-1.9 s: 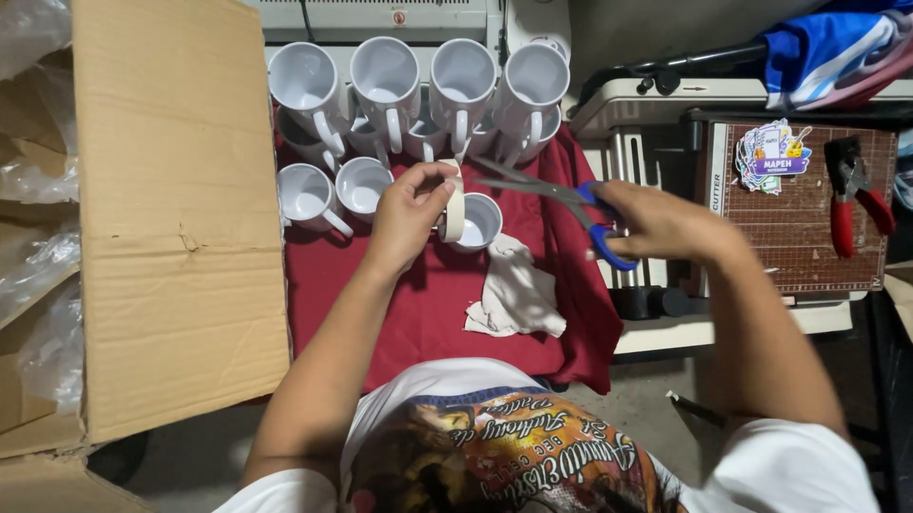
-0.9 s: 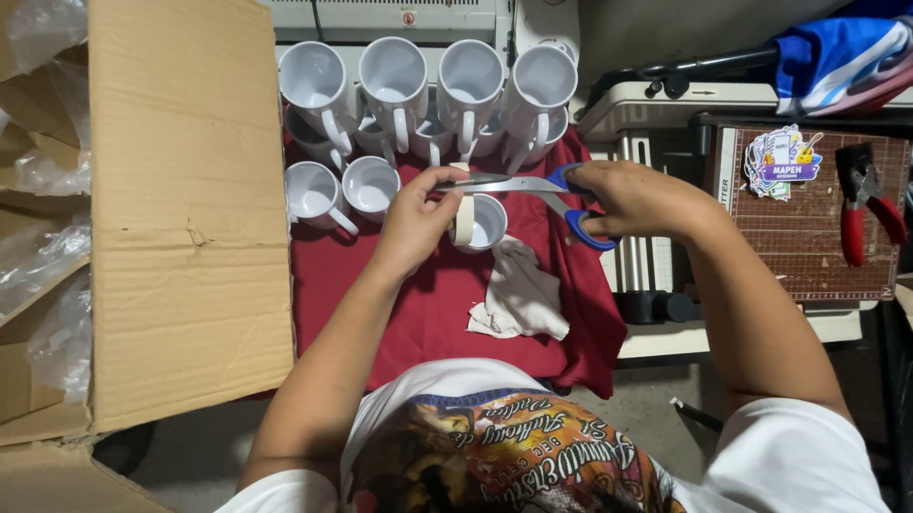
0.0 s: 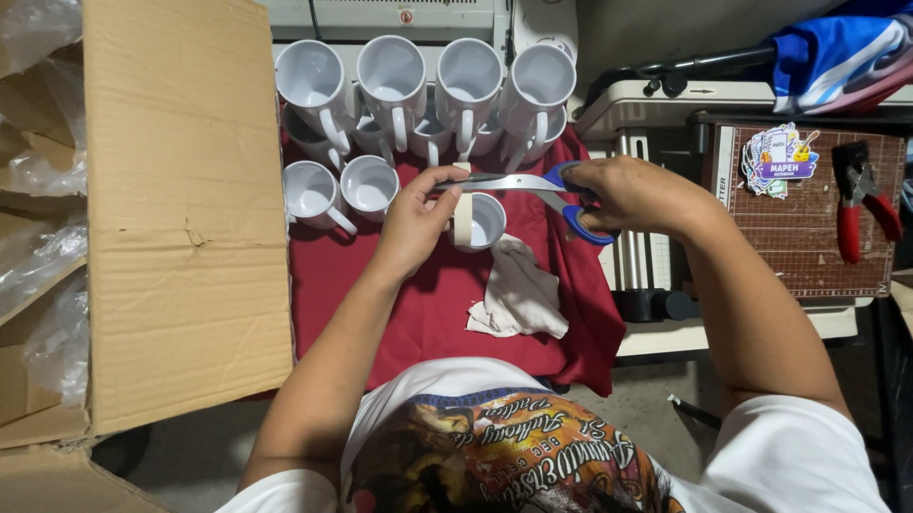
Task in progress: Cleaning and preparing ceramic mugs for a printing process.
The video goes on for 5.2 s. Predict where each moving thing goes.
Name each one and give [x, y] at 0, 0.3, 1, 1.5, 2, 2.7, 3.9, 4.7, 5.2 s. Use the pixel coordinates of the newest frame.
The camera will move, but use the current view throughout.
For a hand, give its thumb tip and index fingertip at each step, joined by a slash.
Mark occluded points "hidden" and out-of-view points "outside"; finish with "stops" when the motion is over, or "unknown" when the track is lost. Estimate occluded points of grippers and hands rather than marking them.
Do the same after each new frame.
roll of masking tape: [461, 217] [459, 220] [475, 232] [443, 207] [446, 208] [462, 183] [466, 197] [446, 201] [458, 216]
blue-handled scissors: [542, 187] [543, 188] [524, 150] [525, 175] [501, 177] [518, 160] [511, 154] [560, 204] [544, 195]
left hand: [458, 191]/[466, 177] [463, 199]/[470, 180] [478, 208]/[484, 182] [447, 209]/[440, 175] [451, 214]/[446, 181] [477, 201]/[468, 174] [472, 207]/[475, 192] [445, 185]/[446, 166] [458, 201]/[462, 178]
right hand: [587, 223]/[566, 182] [587, 219]/[571, 185] [492, 188]/[513, 165] [504, 206]/[523, 195] [511, 217]/[520, 192] [499, 190]/[510, 164] [483, 194]/[496, 175] [575, 261]/[585, 206] [567, 246]/[567, 191]

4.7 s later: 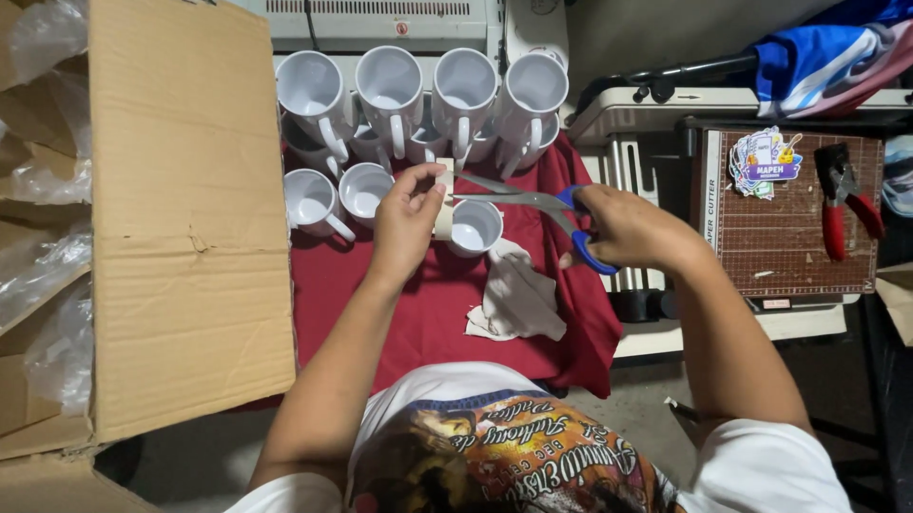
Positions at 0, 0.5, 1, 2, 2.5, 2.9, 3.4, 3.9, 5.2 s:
roll of masking tape: [444, 204] [456, 218] [457, 220] [463, 215] [452, 205] [435, 214] [442, 214] [605, 230] [641, 231]
blue-handled scissors: [553, 205] [538, 196] [538, 198] [534, 158] [538, 149] [479, 179] [481, 183] [754, 236] [745, 229]
left hand: [442, 188]/[443, 170] [455, 203]/[459, 181] [456, 205]/[460, 185] [461, 210]/[461, 179] [450, 208]/[432, 168] [435, 217]/[427, 187] [442, 220]/[434, 188] [599, 264]/[615, 250] [460, 128]/[471, 125]
right hand: [570, 259]/[578, 206] [562, 245]/[561, 192] [576, 233]/[567, 198] [504, 204]/[516, 174] [503, 177]/[513, 163] [495, 213]/[496, 188] [498, 216]/[502, 191] [723, 274]/[760, 253] [511, 208]/[516, 194]

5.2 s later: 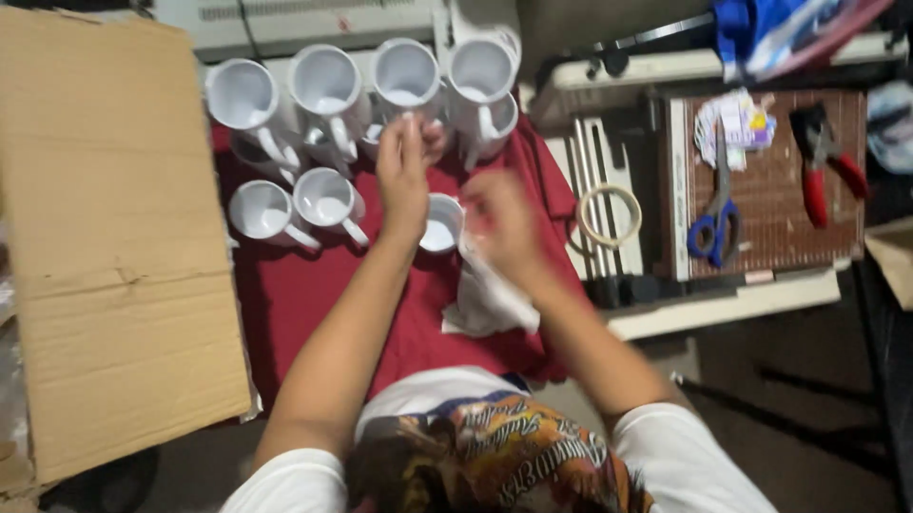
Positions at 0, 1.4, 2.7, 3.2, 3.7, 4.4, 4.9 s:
white ceramic mug: [441, 224] [441, 224] [441, 224] [446, 237] [416, 224] [402, 209] [424, 224]
white rounded transfer paper: hidden [487, 19] [516, 253] [529, 252] [486, 219] [462, 194] [455, 232]
left hand: [410, 128]/[423, 123] [456, 6]/[448, 7] [408, 240]/[401, 212] [418, 246]/[426, 246] [416, 249]/[413, 241] [406, 241]/[389, 239] [421, 252]/[408, 236]
right hand: [468, 207]/[469, 192] [511, 82]/[512, 78] [551, 246]/[540, 235] [554, 226]/[559, 222] [464, 231]/[468, 205] [449, 222]/[465, 190] [447, 255]/[480, 182]

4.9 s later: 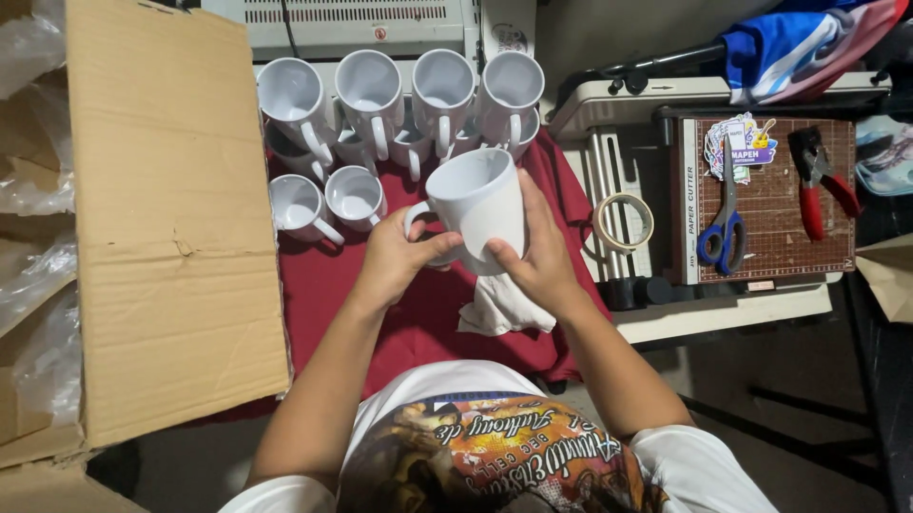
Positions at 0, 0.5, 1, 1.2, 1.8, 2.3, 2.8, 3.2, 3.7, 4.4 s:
white ceramic mug: [476, 207] [487, 198] [504, 233] [515, 257] [516, 212] [523, 201] [494, 182] [462, 180] [445, 180] [477, 178]
white rounded transfer paper: [494, 221] [503, 212] [505, 276] [507, 282] [510, 245] [506, 203] [507, 202] [464, 192] [441, 193] [478, 192]
left hand: [457, 240]/[443, 224] [473, 222]/[458, 209] [465, 278]/[463, 217] [493, 297]/[459, 256] [513, 274]/[472, 198] [522, 259]/[487, 211] [470, 236]/[432, 169] [420, 204]/[455, 178] [389, 195]/[443, 172] [435, 203]/[464, 171]
right hand: [486, 243]/[522, 172] [479, 238]/[544, 166] [527, 286]/[530, 182] [550, 304]/[524, 207] [553, 248]/[526, 184] [538, 248]/[526, 168] [524, 196]/[490, 176] [479, 197]/[489, 163] [461, 225]/[484, 170] [480, 203]/[496, 157]

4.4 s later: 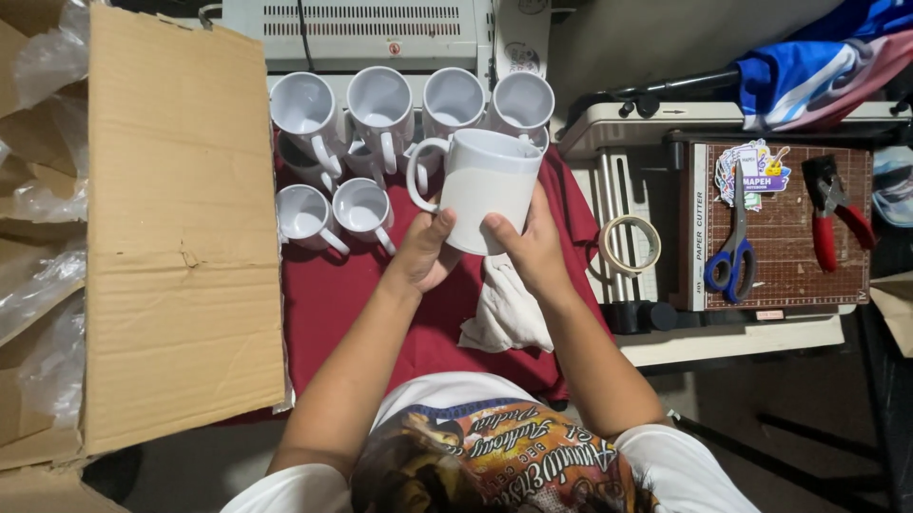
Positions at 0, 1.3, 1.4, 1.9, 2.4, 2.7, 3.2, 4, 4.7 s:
white rounded transfer paper: [488, 204] [487, 208] [487, 207] [490, 215] [486, 214] [486, 219] [485, 217] [482, 207] [471, 228]
left hand: [446, 213]/[475, 183] [459, 222]/[459, 183] [459, 221]/[459, 183] [465, 228]/[454, 170] [461, 224]/[455, 170] [457, 231]/[462, 182] [447, 226]/[463, 189] [441, 218]/[470, 203] [449, 239]/[443, 171]
right hand: [490, 215]/[507, 170] [501, 209]/[504, 158] [502, 210]/[514, 158] [496, 218]/[503, 169] [483, 224]/[502, 172] [484, 227]/[505, 172] [489, 233]/[502, 178] [491, 220]/[510, 179] [578, 158]/[526, 149]

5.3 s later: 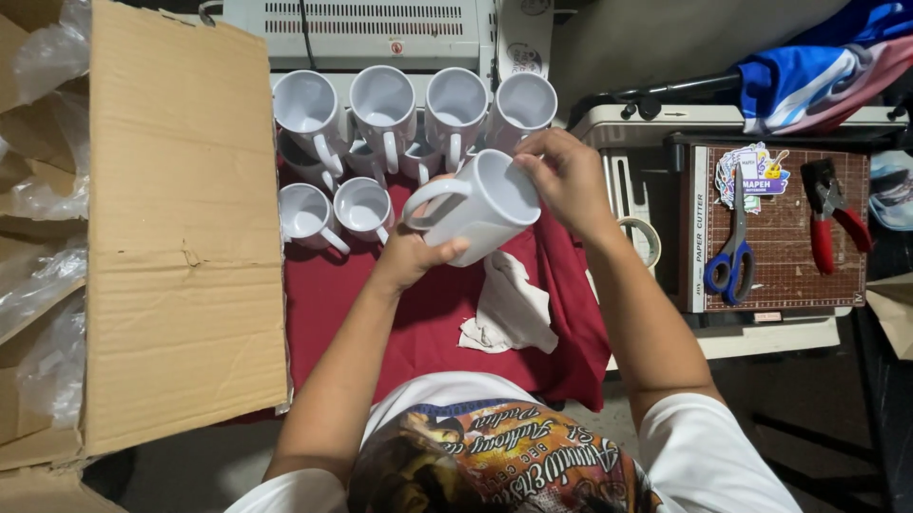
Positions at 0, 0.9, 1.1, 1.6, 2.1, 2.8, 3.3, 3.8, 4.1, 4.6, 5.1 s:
white ceramic mug: [484, 207] [456, 202] [456, 203] [457, 203] [458, 203] [453, 201] [455, 199] [477, 205] [477, 249] [475, 252] [460, 228]
white rounded transfer paper: [482, 237] [475, 228] [475, 229] [475, 229] [476, 229] [471, 225] [479, 216] [477, 216] [472, 268] [472, 271] [460, 241]
left hand: [463, 248]/[455, 182] [467, 217]/[448, 182] [467, 218]/[448, 183] [467, 217]/[451, 184] [468, 219]/[448, 185] [466, 222]/[434, 181] [470, 223]/[431, 180] [437, 221]/[466, 205] [449, 256]/[495, 211] [492, 274]/[509, 232] [404, 221]/[420, 220]
right hand: [518, 162]/[517, 162] [467, 204]/[472, 195] [471, 202]/[472, 189] [470, 202]/[470, 187] [469, 207]/[472, 189] [475, 205]/[472, 187] [471, 193]/[480, 133] [548, 200]/[532, 150] [539, 257]/[484, 184] [492, 222]/[478, 188] [508, 227]/[486, 178]

